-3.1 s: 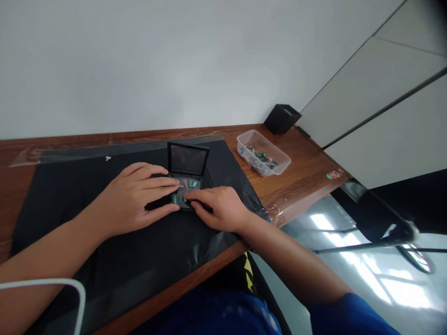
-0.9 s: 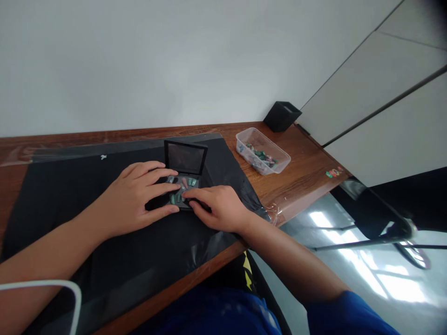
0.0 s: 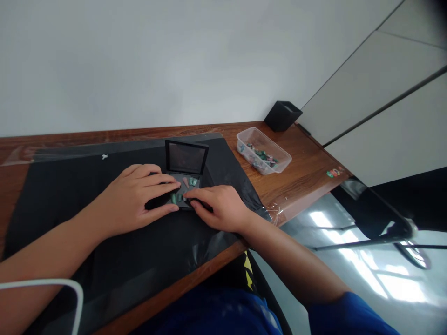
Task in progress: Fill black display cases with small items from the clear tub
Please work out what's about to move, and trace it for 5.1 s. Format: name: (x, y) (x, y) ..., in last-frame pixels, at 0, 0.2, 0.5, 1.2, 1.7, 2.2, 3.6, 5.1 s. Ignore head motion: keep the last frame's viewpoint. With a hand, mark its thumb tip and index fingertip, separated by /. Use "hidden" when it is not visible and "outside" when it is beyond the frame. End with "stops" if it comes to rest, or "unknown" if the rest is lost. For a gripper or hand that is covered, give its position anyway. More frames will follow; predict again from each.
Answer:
left hand: (175, 206)/(181, 187) (174, 205)/(181, 187) (165, 186)/(174, 174) (168, 182)/(167, 181) (170, 186)/(174, 182) (168, 190)/(178, 188) (173, 201)/(175, 192) (175, 203)/(180, 199)
right hand: (193, 203)/(183, 197) (193, 203)/(182, 197) (194, 203)/(183, 195) (196, 198)/(186, 191) (196, 199)/(184, 192) (197, 198)/(186, 187) (193, 206)/(181, 197) (189, 206)/(180, 190)

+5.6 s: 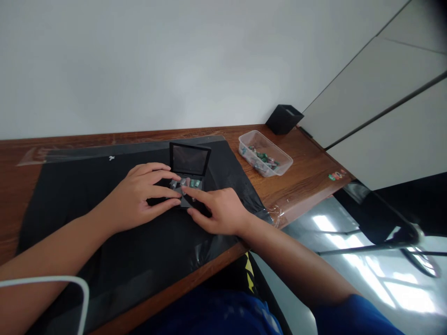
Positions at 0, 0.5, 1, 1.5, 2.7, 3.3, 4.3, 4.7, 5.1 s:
left hand: (176, 197)/(180, 198) (177, 194)/(179, 195) (174, 193)/(179, 196) (176, 193)/(181, 194) (171, 192)/(171, 189) (170, 193)/(175, 192) (170, 192)/(170, 161) (174, 202)/(172, 165) (173, 204)/(163, 154)
right hand: (189, 210)/(182, 189) (188, 210)/(183, 192) (191, 208)/(185, 194) (195, 206)/(187, 193) (199, 205)/(189, 196) (200, 204)/(193, 197) (204, 198)/(199, 195) (203, 198)/(201, 200) (209, 183)/(212, 173)

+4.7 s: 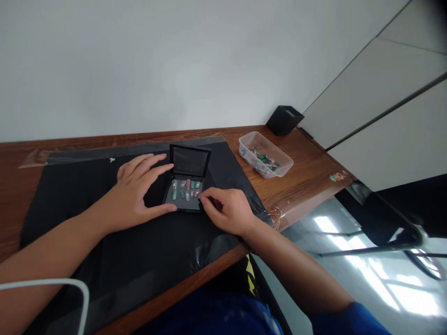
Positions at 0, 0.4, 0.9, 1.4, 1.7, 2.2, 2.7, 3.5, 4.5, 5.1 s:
black hinged display case: (187, 183) (187, 183) (187, 183) (182, 180) (183, 182) (183, 188) (182, 189) (182, 194) (183, 198) (184, 197)
left hand: (175, 204)/(173, 166) (173, 205)/(164, 156) (173, 213)/(163, 154) (173, 212)/(154, 150) (171, 213)/(155, 151) (174, 213)/(163, 157) (176, 214)/(171, 169) (177, 214)/(169, 163) (175, 219)/(175, 170) (172, 217)/(175, 171)
right hand: (204, 199)/(201, 201) (210, 184)/(213, 174) (205, 169)/(208, 152) (213, 133)/(194, 162) (202, 140)/(199, 162) (200, 160)/(202, 164) (196, 173)/(208, 173) (191, 185)/(200, 190) (184, 205)/(188, 192) (184, 197)/(190, 186)

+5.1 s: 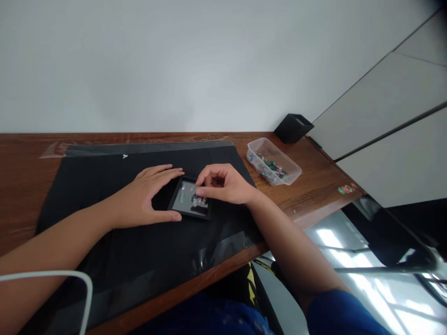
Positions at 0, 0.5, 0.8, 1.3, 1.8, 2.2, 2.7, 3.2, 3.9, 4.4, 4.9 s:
black hinged display case: (192, 198) (191, 199) (190, 199) (190, 198) (190, 191) (190, 191) (191, 180) (188, 181) (182, 175) (186, 170) (191, 173)
left hand: (178, 216)/(183, 172) (180, 217)/(183, 173) (179, 217)/(182, 173) (180, 218)/(181, 173) (178, 213)/(178, 170) (177, 213)/(176, 168) (183, 202)/(179, 173) (184, 190)/(181, 198) (181, 182)/(179, 191) (175, 177)/(179, 182) (176, 178)/(179, 181)
right hand: (194, 198)/(199, 187) (196, 215)/(199, 200) (196, 217)/(203, 202) (195, 202)/(198, 188) (198, 187)/(199, 167) (197, 199)/(195, 179) (198, 192)/(199, 167) (193, 201)/(193, 176) (191, 198)/(195, 193) (197, 187)/(202, 185) (204, 183)/(206, 182)

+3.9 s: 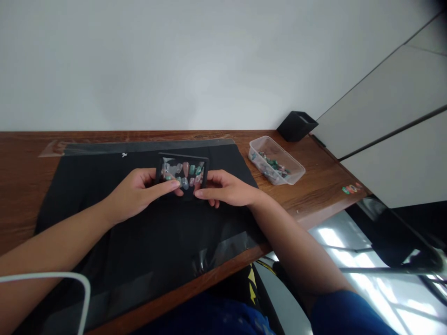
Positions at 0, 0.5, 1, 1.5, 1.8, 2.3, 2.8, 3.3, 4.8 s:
black hinged display case: (182, 175) (186, 169) (191, 172) (249, 133) (334, 137) (333, 173) (322, 161) stops
left hand: (180, 182)/(179, 191) (175, 177)/(179, 181) (176, 178)/(179, 180) (167, 165)/(173, 161) (167, 166)/(174, 164) (173, 176)/(180, 170) (175, 174)/(177, 163) (174, 171)/(172, 154) (174, 180)/(179, 169)
right hand: (191, 199)/(196, 193) (197, 187)/(202, 185) (204, 183)/(207, 181) (260, 144)/(261, 159) (333, 148)/(325, 161) (333, 168)/(337, 175) unknown

